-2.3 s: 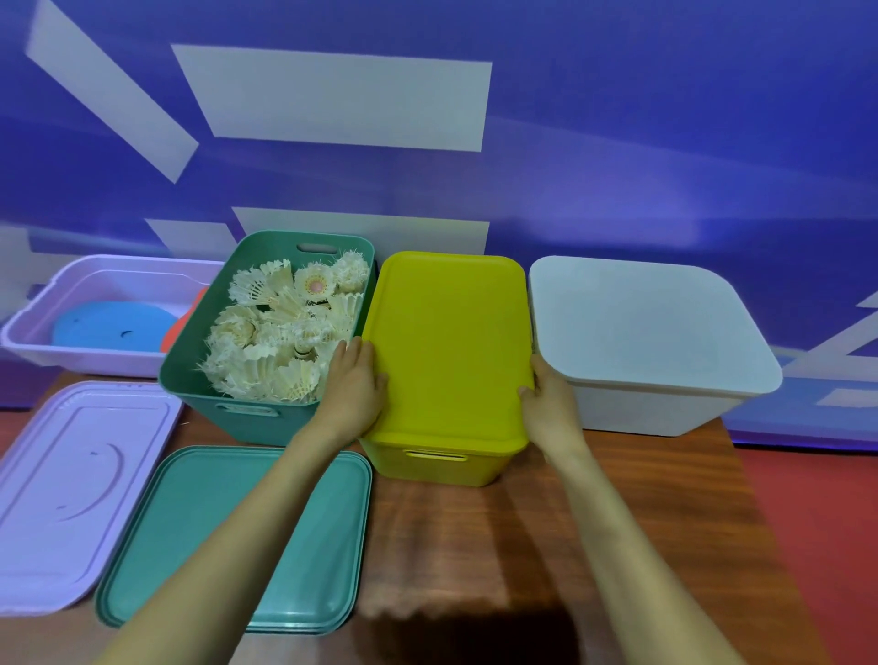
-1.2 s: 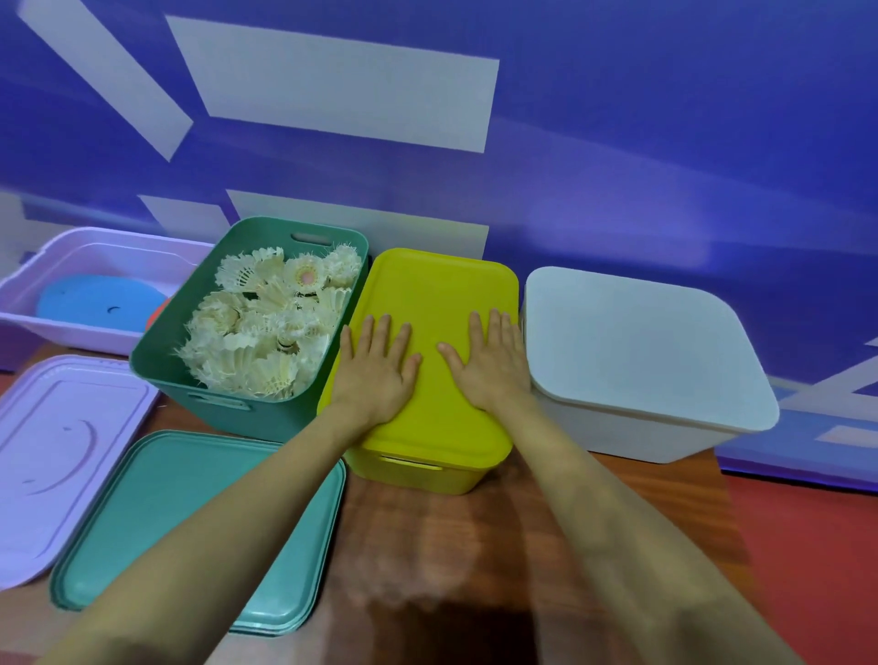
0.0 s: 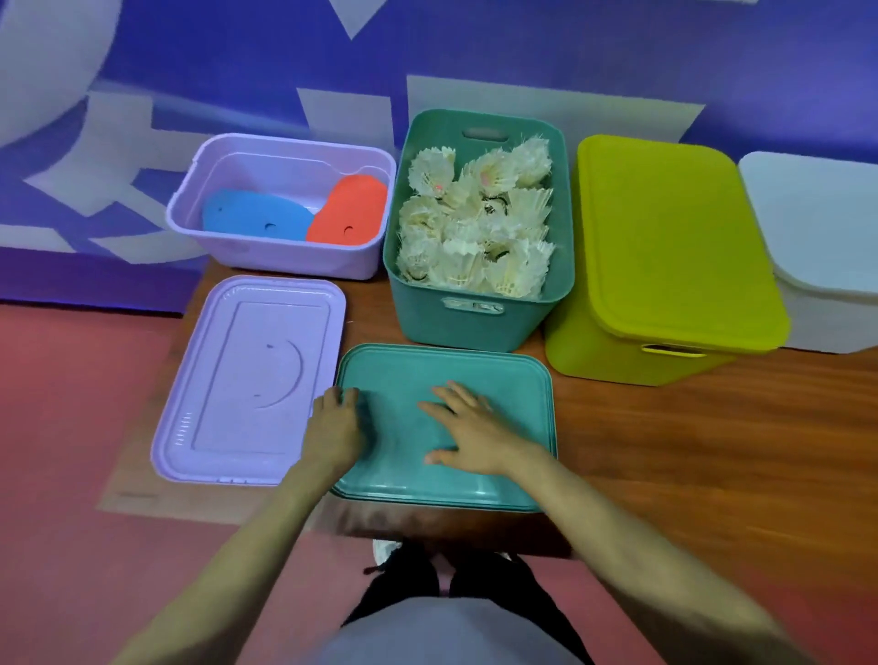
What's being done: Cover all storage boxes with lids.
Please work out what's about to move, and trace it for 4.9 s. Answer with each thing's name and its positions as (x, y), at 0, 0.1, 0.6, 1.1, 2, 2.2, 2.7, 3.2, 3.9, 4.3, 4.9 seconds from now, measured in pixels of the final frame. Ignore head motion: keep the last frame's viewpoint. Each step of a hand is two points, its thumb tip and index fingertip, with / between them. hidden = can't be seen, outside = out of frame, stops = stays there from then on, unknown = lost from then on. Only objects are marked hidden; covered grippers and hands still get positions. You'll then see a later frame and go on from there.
green plastic lid: (442, 424) (443, 422) (441, 422) (440, 419) (449, 343) (447, 311) (473, 229) (501, 187) (483, 204) stops
left hand: (343, 426)/(350, 396) (334, 430)/(345, 397) (321, 395)/(325, 381) (313, 390)/(318, 383) (301, 310)/(327, 315) (356, 324)/(355, 316) (383, 259)/(368, 246) (433, 199)/(427, 181) (408, 216)/(411, 194) (406, 225)/(401, 203) (416, 193)/(408, 186)
right hand: (425, 457)/(421, 399) (423, 488)/(423, 415) (432, 511)/(416, 427) (431, 495)/(436, 497) (466, 350)/(447, 319) (497, 286)/(493, 247) (559, 209)/(576, 184) (555, 181)/(570, 166) (536, 206)/(552, 200) (515, 195)/(543, 180) (507, 178)/(532, 167)

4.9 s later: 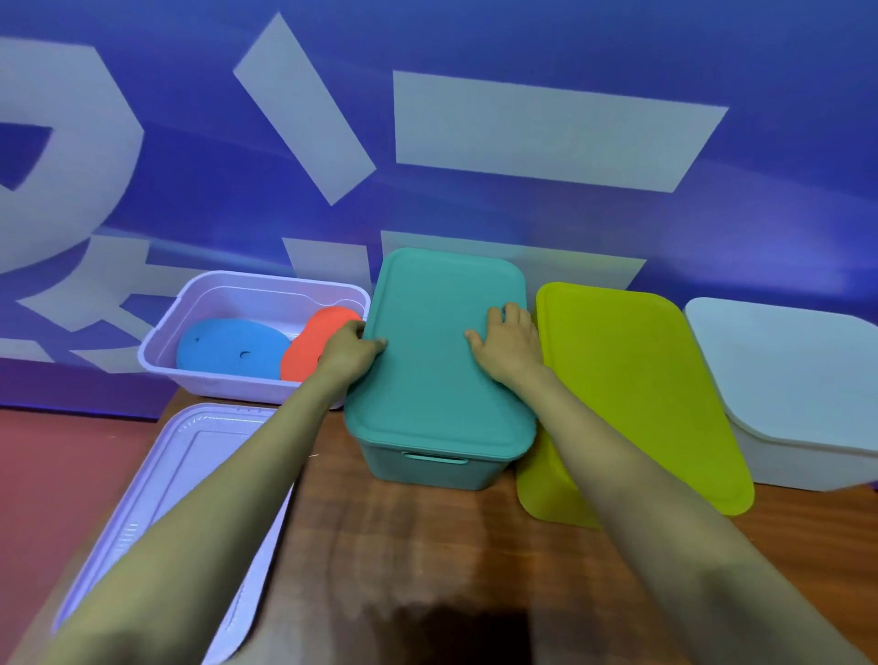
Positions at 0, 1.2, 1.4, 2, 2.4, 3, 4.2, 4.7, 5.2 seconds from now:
green plastic lid: (442, 348) (444, 371) (446, 365) (451, 353) stops
purple lid with handle: (171, 500) (171, 500) (171, 500) (171, 500) (171, 500) (220, 520) (235, 480) (225, 427) (246, 349)
left hand: (382, 340)/(376, 330) (433, 329)/(423, 306) (424, 374)/(411, 356) (424, 358)/(416, 345) (276, 419)/(282, 401) (92, 556)/(113, 521) (105, 424)/(103, 373) (80, 375)/(84, 352) (103, 295)/(107, 294)
right hand: (470, 326)/(494, 314) (466, 320)/(481, 291) (447, 359)/(465, 323) (448, 350)/(467, 320) (328, 411)/(329, 385) (224, 574)/(235, 514) (171, 459)/(161, 451) (189, 360)/(217, 335) (293, 324)/(349, 297)

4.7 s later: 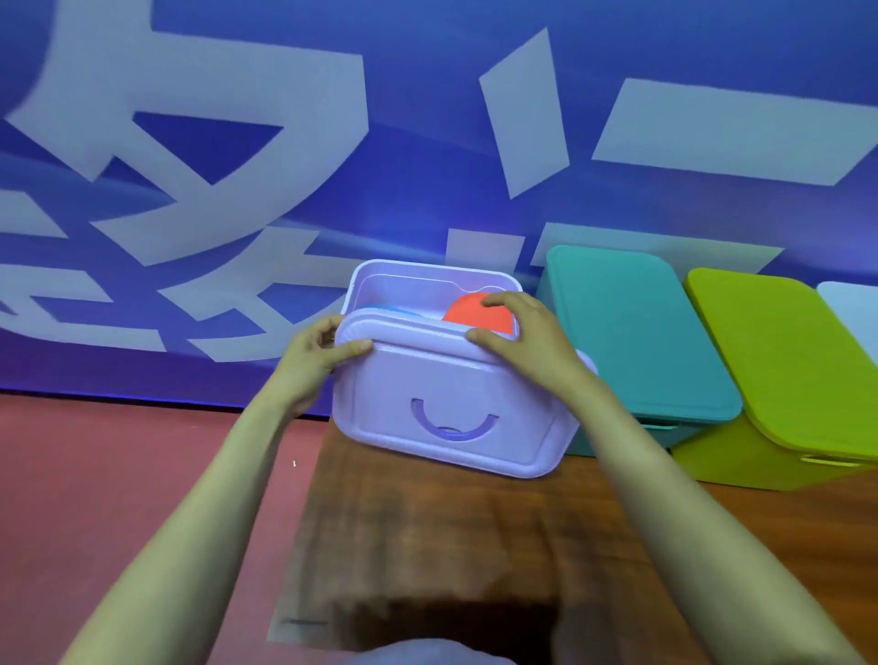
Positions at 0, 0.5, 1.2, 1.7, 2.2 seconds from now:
purple lid with handle: (456, 395) (428, 331) (434, 324) (437, 324) (432, 338)
left hand: (372, 344)/(366, 325) (334, 279)/(329, 278) (370, 276)/(371, 266) (370, 275)/(353, 265) (414, 312)/(387, 284)
right hand: (473, 330)/(481, 310) (494, 305)/(536, 281) (488, 293)/(521, 283) (487, 296)/(519, 285) (468, 317)/(496, 294)

